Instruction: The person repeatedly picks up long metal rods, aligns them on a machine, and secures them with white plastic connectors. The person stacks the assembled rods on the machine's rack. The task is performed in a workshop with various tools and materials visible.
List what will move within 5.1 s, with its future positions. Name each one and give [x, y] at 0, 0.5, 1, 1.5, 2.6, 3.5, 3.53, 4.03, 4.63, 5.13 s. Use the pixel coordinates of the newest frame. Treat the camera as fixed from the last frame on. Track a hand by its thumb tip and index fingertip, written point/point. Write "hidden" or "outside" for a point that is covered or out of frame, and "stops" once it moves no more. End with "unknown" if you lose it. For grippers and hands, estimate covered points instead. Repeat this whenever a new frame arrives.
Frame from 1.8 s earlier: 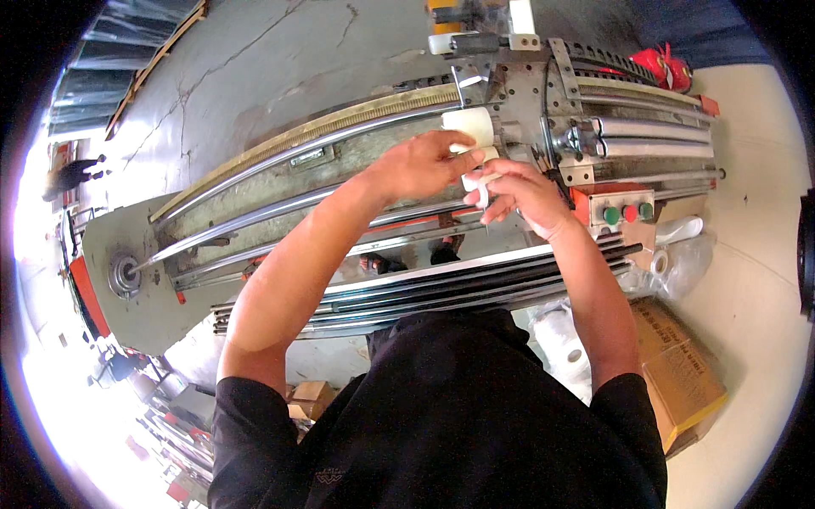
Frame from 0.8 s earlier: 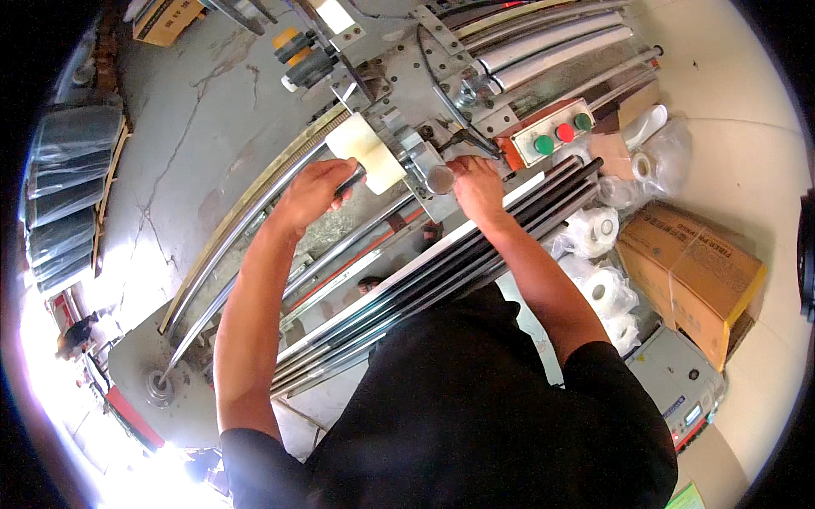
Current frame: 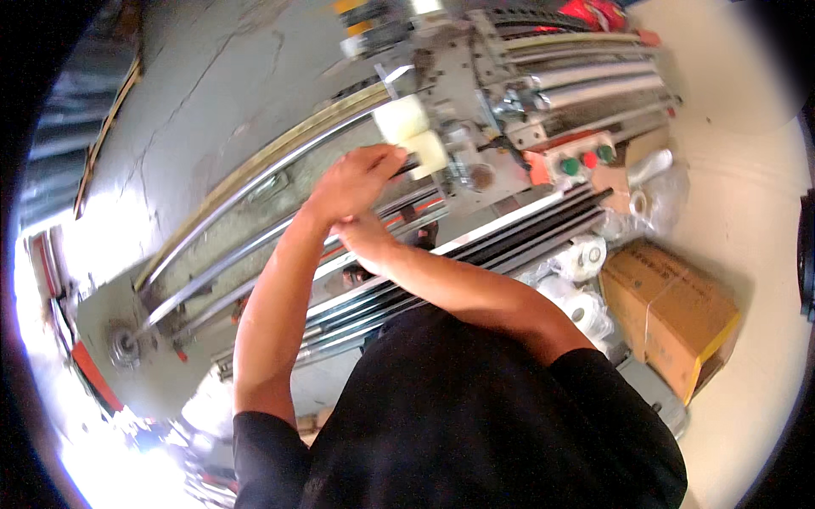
long dark glossy metal rod: [290, 223] [253, 247] [287, 251] [376, 291] [368, 281] [354, 289] [351, 294] [344, 293] [327, 299] [341, 294]
left hand: [400, 155]/[395, 155] [167, 292]/[172, 302] [221, 286]/[223, 283] [343, 304]/[344, 310] [336, 296]/[344, 294] [220, 356]/[221, 368] [213, 361]/[214, 376] [206, 346]/[206, 345] [197, 357]/[195, 352] [208, 355]/[207, 353]
right hand: [319, 222]/[317, 211] [338, 190]/[339, 203] [521, 145]/[506, 143] [578, 200]/[569, 203] [533, 201]/[531, 202] [475, 234]/[475, 230] [473, 235]/[473, 230] [469, 227]/[474, 232] [487, 219]/[489, 228] [497, 214]/[510, 221]

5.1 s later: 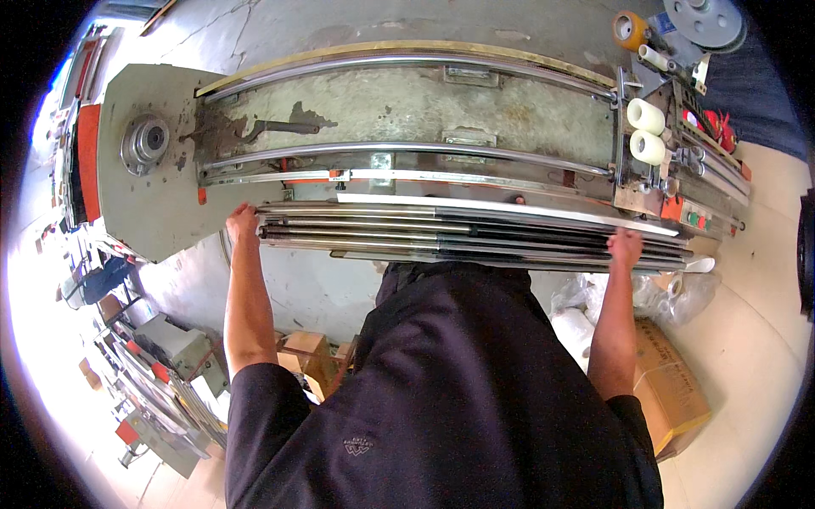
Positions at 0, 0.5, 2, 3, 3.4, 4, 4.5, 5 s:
long dark glossy metal rod: [456, 214] [449, 212] [481, 220] [481, 220] [481, 220] hidden hidden hidden
long tapered steel and black rod: hidden [444, 241] [477, 245] [484, 244] [487, 246] [594, 204] [641, 166] [654, 153]
left hand: [249, 206]/[247, 204] [270, 216]/[266, 222] [279, 213]/[279, 217] [264, 226]/[258, 223] [254, 219]/[259, 222] [302, 173]/[311, 176] [384, 147]/[374, 135] [415, 86]/[417, 92]
right hand: [623, 221]/[626, 233] [567, 221]/[567, 220] [487, 244]/[491, 228] [492, 247]/[495, 233] [494, 247]/[494, 241] [621, 209]/[620, 203] [663, 173]/[667, 162] [669, 161]/[673, 149]

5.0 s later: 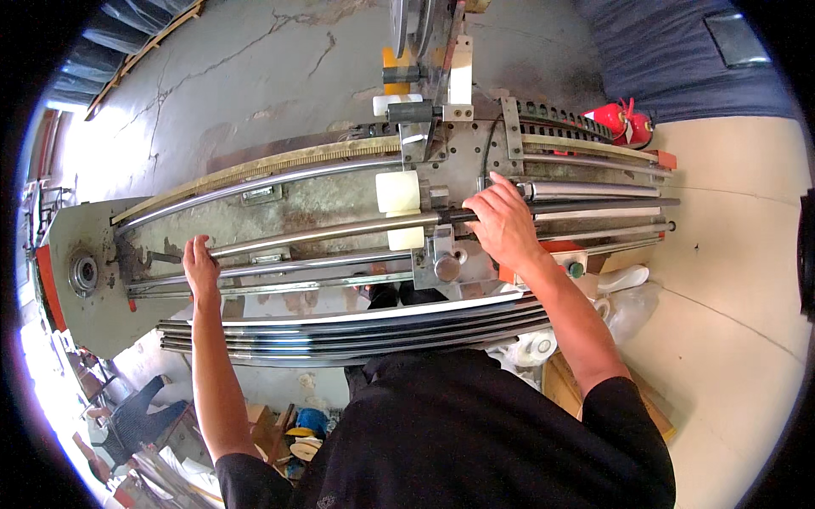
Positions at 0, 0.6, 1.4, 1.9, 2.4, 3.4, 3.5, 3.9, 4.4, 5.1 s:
long tapered steel and black rod: [452, 216] [440, 209] [445, 219] [445, 226] [445, 233] [446, 236] [447, 237] [446, 236] [446, 236] [444, 213]
left hand: [200, 237]/[207, 238] [199, 221]/[201, 229] [401, 63]/[371, 45] outside [328, 99]/[334, 89] [358, 193]/[362, 195] [360, 207]/[362, 208] [371, 219]/[371, 218] [377, 221]/[370, 229] [406, 243]/[391, 242]
right hand: [471, 222]/[469, 205] [463, 215]/[461, 199] [468, 223]/[463, 207] [467, 229]/[462, 211] [467, 234]/[462, 220] [468, 237]/[464, 222] [468, 238]/[463, 222] [467, 241]/[462, 223] [468, 242]/[462, 224] [471, 217]/[463, 200]

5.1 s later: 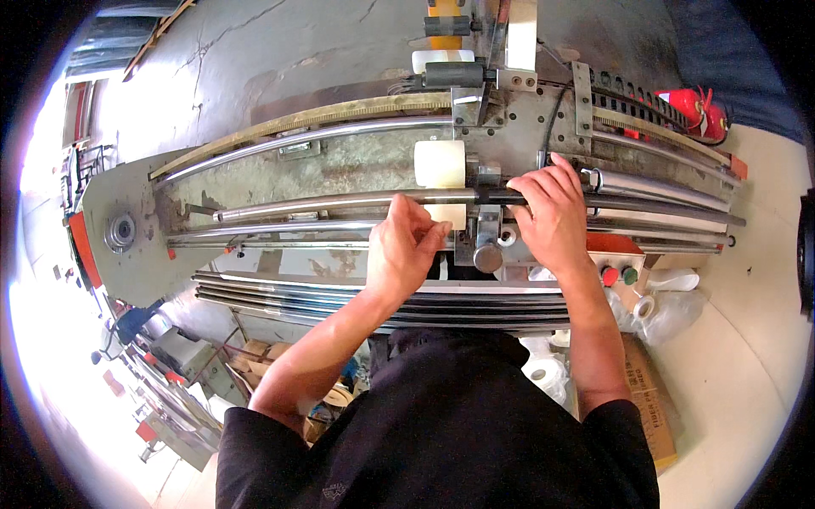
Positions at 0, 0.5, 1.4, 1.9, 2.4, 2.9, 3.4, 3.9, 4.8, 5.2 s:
long tapered steel and black rod: [492, 196] [491, 198] [491, 212] [488, 211] [480, 208] [488, 190] [491, 188] [496, 177] stops
left hand: [444, 225]/[428, 222] [442, 203]/[438, 179] [433, 225]/[430, 172] [432, 214]/[438, 194] [392, 220]/[371, 220] [389, 198]/[377, 183] [451, 227]/[447, 155] [443, 218]/[443, 165] [445, 208]/[449, 158] [436, 206]/[447, 156]
right hand: [522, 204]/[515, 184] [519, 207]/[517, 186] [524, 205]/[523, 184] [444, 218]/[465, 209] [439, 214]/[461, 199] [529, 191]/[535, 167] [529, 192]/[534, 177] [624, 296]/[670, 306] [488, 337]/[505, 312] [471, 363]/[480, 335]

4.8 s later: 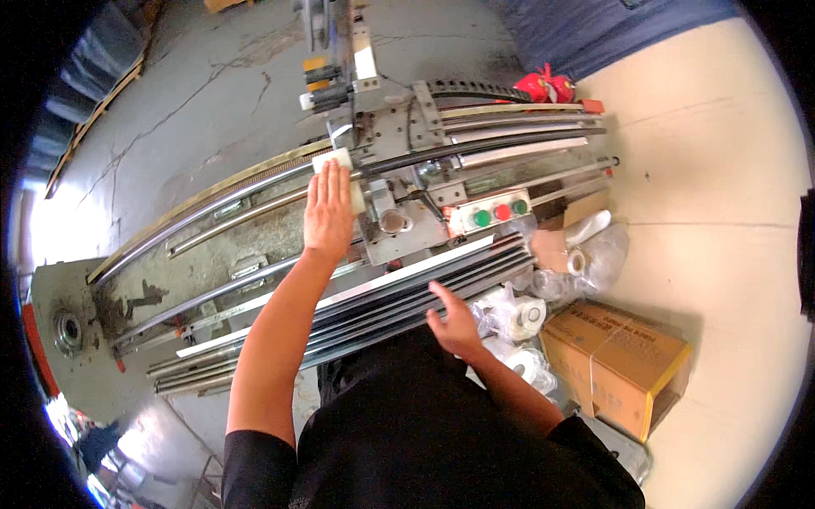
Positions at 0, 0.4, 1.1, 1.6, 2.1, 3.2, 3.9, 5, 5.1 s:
long tapered steel and black rod: [382, 167] [380, 162] [382, 160] [290, 165] [282, 169] stops
left hand: [351, 212]/[343, 167] [343, 204]/[340, 161] [344, 203]/[342, 157] [231, 229]/[224, 172] [226, 225]/[221, 180] [156, 245]/[146, 239] [186, 235]/[173, 228] [145, 255]/[136, 255] [155, 252]/[146, 252]
right hand: [431, 311]/[435, 284] [424, 330]/[420, 302] [445, 292]/[433, 270] [418, 288]/[411, 249] [390, 148]/[408, 110] [374, 166]/[381, 126] [387, 160]/[396, 124] [425, 149]/[434, 117] [433, 150]/[440, 117]

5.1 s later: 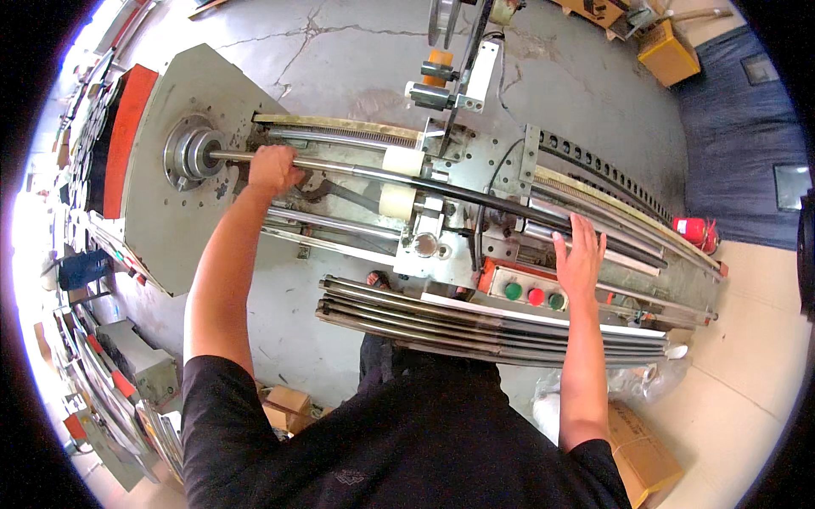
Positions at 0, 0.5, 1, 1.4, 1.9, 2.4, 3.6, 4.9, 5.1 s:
long tapered steel and black rod: [446, 188] [445, 190] [439, 190] [433, 188] [429, 186] [422, 186] [409, 180] [395, 177] [393, 175]
left hand: [299, 175]/[289, 168] [364, 186]/[355, 176] [292, 177]/[281, 168] [331, 190]/[323, 175] [351, 188]/[344, 175] [285, 184]/[279, 168] [285, 179]/[278, 170] [276, 176]/[266, 169] [317, 183]/[308, 170]
right hand: [558, 235]/[575, 214] [543, 233]/[560, 209] [539, 232]/[557, 209] [542, 232]/[561, 210] [517, 230]/[538, 203] [520, 227]/[542, 203] [497, 219]/[520, 195] [421, 206]/[457, 179] [422, 205]/[459, 179]

